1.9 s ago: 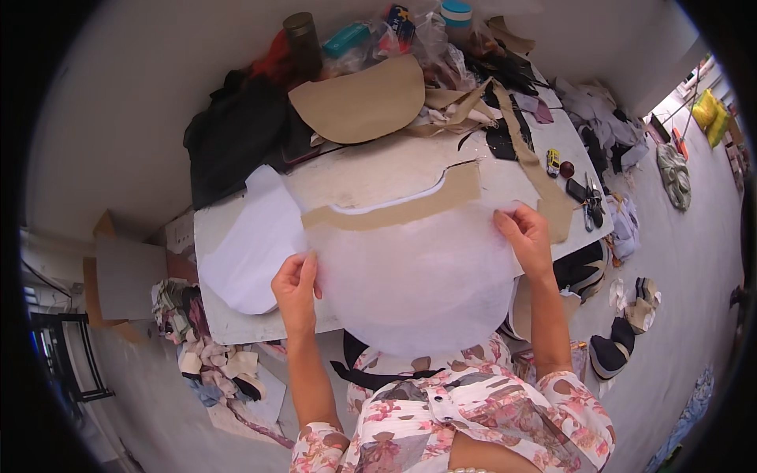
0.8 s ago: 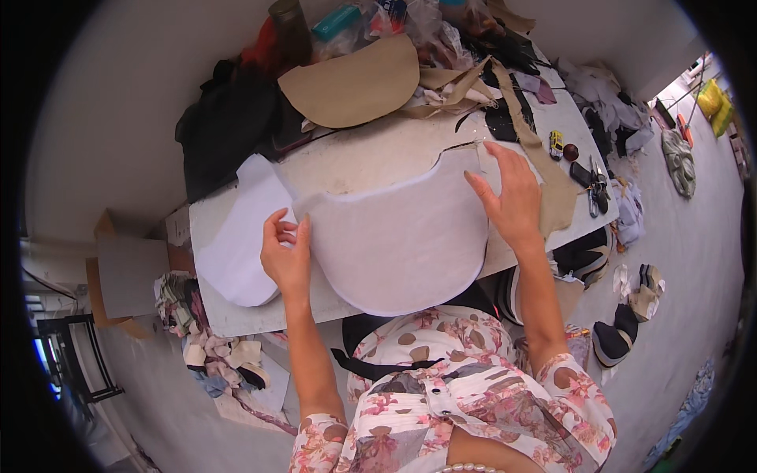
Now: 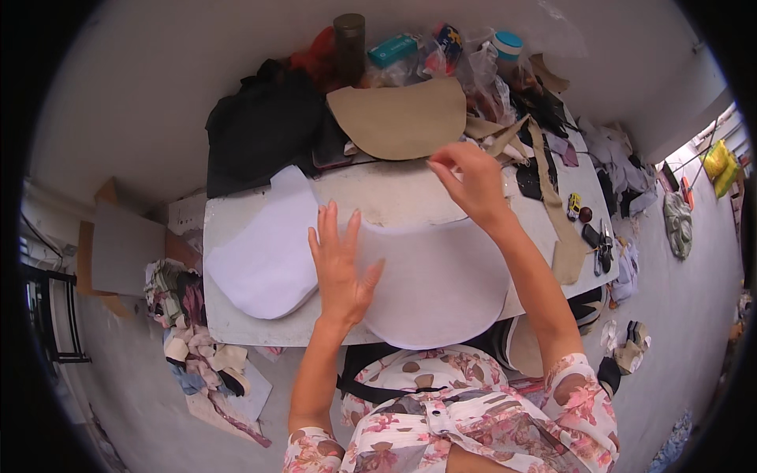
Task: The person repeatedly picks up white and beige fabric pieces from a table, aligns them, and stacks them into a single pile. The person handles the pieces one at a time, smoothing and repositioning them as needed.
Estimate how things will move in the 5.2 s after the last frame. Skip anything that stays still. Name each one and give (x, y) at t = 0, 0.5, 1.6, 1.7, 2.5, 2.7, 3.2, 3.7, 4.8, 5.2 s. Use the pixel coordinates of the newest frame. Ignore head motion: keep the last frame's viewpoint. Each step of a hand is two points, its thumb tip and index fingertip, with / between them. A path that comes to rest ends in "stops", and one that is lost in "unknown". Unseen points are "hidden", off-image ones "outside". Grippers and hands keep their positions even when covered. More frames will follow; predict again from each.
beige fabric piece: (400, 119) (402, 117) (425, 232) (426, 247) (427, 282) (429, 280) (432, 280) (430, 286) stops
sheer white fabric piece: (266, 251) (266, 251) (266, 251) (266, 251) (266, 251) (266, 251) (266, 251) (266, 251) (328, 146) (305, 232)
left hand: (383, 259)/(358, 215) (338, 147)/(354, 156) (273, 203)/(286, 183) (278, 215)/(289, 195) (347, 237)/(343, 248) (345, 238)/(340, 241) (402, 272)/(384, 228) (358, 281)/(335, 249) (250, 284)/(233, 270) (242, 258)/(252, 215)
right hand: (427, 176)/(437, 159) (390, 133)/(390, 131) (546, 162)/(528, 148) (548, 172)/(530, 158) (500, 217)/(512, 224) (500, 219)/(511, 222) (463, 259)/(472, 212) (390, 234)/(390, 222) (370, 100)/(351, 102) (341, 247)/(336, 243)

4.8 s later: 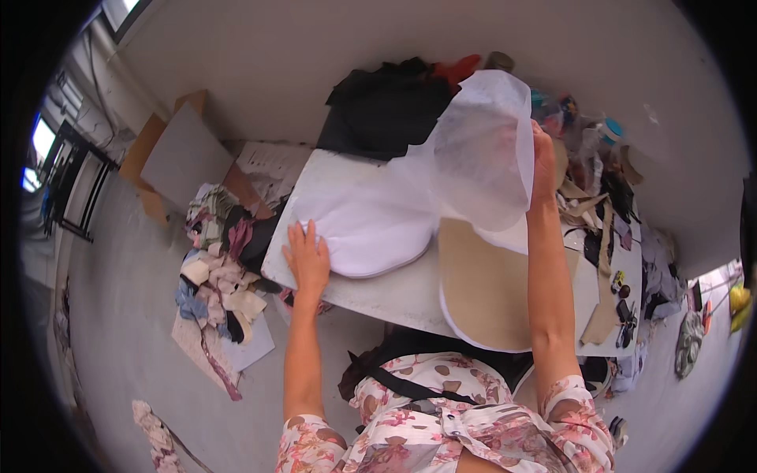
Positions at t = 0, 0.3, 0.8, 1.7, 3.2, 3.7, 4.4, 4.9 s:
sheer white fabric piece: (475, 151) (463, 204) (457, 263) (499, 297) stops
beige fabric piece: (516, 157) (516, 157) (516, 157) (516, 157) (516, 157) (512, 153) (520, 181) (525, 274)
left hand: (323, 241)/(311, 221) (399, 200)/(403, 173) (405, 251)/(411, 238) (439, 236)/(432, 240) (472, 239)/(468, 207) (464, 156)/(470, 169) (480, 138)/(484, 129) (434, 195)/(448, 191)
right hand: (519, 132)/(504, 127) (476, 229)/(480, 222) (513, 269)/(511, 258) (566, 273)/(566, 278) (504, 179)/(512, 173) (497, 164)/(496, 166) (566, 194)/(565, 183) (617, 258)/(605, 245)

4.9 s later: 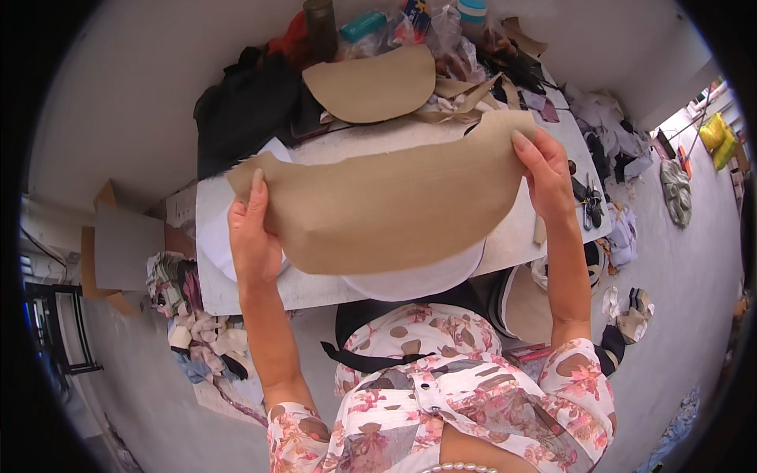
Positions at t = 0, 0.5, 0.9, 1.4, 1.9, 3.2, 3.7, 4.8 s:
beige fabric piece: (388, 210) (407, 235) (404, 233) (405, 232) (405, 232) (404, 231) (413, 231) (396, 242)
sheer white fabric piece: (216, 236) (216, 236) (216, 236) (216, 236) (216, 236) (216, 236) (216, 236) (232, 229)
left hand: (256, 183)/(270, 170) (326, 199)/(323, 205) (323, 198)/(315, 209) (328, 211)/(311, 194) (328, 206)/(313, 190) (343, 217)/(323, 179) (386, 236)/(382, 197) (207, 280)/(211, 269)
right hand: (515, 137)/(495, 129) (481, 172)/(489, 184) (473, 178)/(486, 180) (420, 286)/(422, 274) (418, 303)/(417, 297) (510, 151)/(502, 126) (455, 194)/(460, 165) (249, 249)/(250, 240)

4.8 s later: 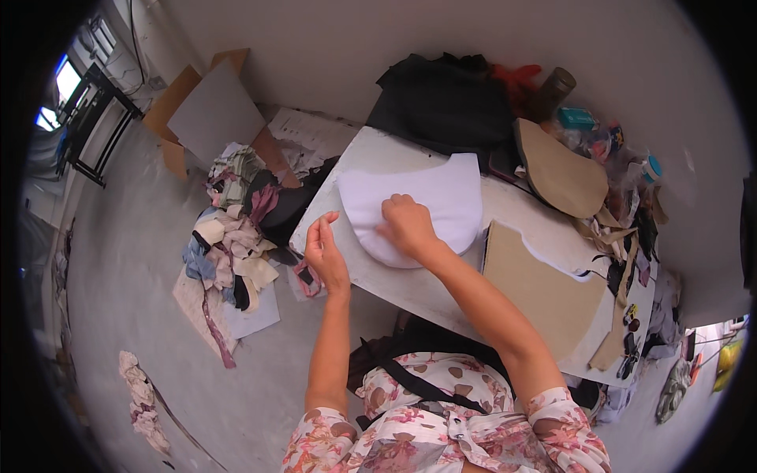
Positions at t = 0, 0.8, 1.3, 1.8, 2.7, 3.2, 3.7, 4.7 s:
sheer white fabric piece: (414, 207) (537, 147) (482, 215) (493, 284) (527, 311) (522, 307) stops
left hand: (324, 222)/(332, 214) (354, 222)/(344, 200) (494, 203)/(492, 193) (443, 277)/(446, 260) (488, 264)/(484, 249) (480, 239)/(469, 241) (479, 237)/(467, 230) (509, 211)/(509, 199)
right hand: (381, 225)/(388, 219) (574, 146)/(558, 136) (503, 261)/(511, 254) (546, 304)/(552, 287) (583, 312)/(597, 292) (582, 303)/(600, 287) (585, 300)/(608, 285) (537, 168)/(545, 167)

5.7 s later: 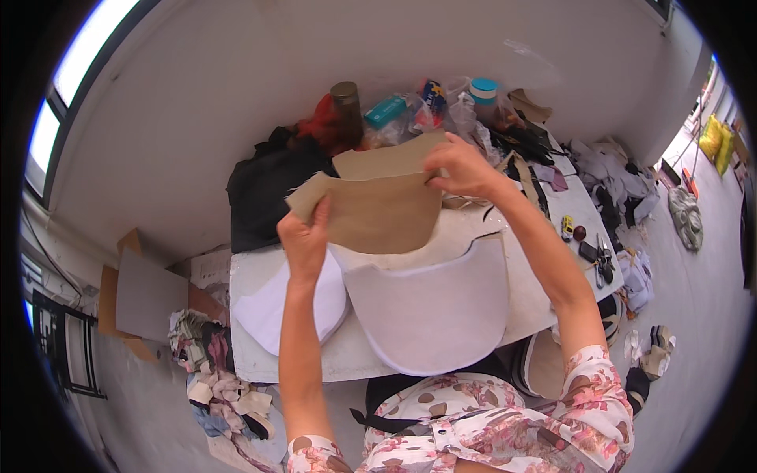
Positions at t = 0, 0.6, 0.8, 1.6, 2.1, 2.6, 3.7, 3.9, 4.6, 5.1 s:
beige fabric piece: (378, 213) (425, 308) (430, 322) (431, 318) stops
sheer white fabric piece: (272, 307) (272, 307) (272, 307) (272, 307) (272, 307) (272, 307) (286, 306) (344, 206) (340, 318) (348, 330)
left hand: (327, 197)/(323, 189) (304, 283)/(314, 269) (326, 294)/(336, 284) (353, 286)/(348, 288) (400, 311)/(386, 274) (408, 321)/(386, 283) (275, 331)/(259, 320) (273, 332)/(255, 320) (317, 296)/(316, 278) (279, 324)/(287, 297)
right hand: (435, 183)/(426, 171) (521, 233)/(507, 222) (515, 255)/(503, 245) (488, 260)/(500, 259) (464, 295)/(465, 250) (446, 281)/(442, 249) (299, 262)/(296, 266) (380, 159)/(363, 164) (356, 334)/(339, 313) (440, 298)/(440, 283)

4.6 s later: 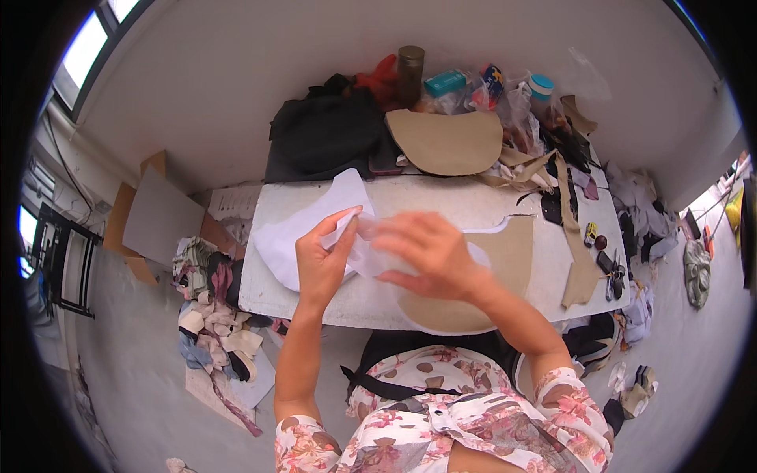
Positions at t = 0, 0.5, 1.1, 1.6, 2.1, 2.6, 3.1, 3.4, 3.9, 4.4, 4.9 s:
sheer white fabric piece: (378, 248) (385, 261) (454, 312) (453, 279) (453, 280) (458, 281) (451, 279) stops
beige fabric piece: (447, 141) (447, 141) (447, 141) (447, 141) (447, 141) (447, 141) (448, 137) (443, 135) (433, 153) (470, 195) (466, 274)
left hand: (357, 225)/(359, 209) (314, 243)/(327, 220) (374, 258)/(375, 258) (384, 236)/(376, 240) (393, 243)/(378, 221) (430, 278)/(424, 237) (383, 189)/(385, 184) (390, 151)/(400, 159) (395, 136)/(400, 126) (345, 164)/(356, 154) (375, 228)/(383, 226)
right hand: (386, 271)/(379, 242) (472, 256)/(476, 241) (535, 267)/(539, 262) (521, 238)/(526, 244) (520, 239)/(538, 217) (492, 250)/(498, 217) (417, 143)/(420, 140) (421, 152)/(420, 152) (467, 151)/(461, 140) (552, 173)/(540, 158) (541, 236)/(530, 231)

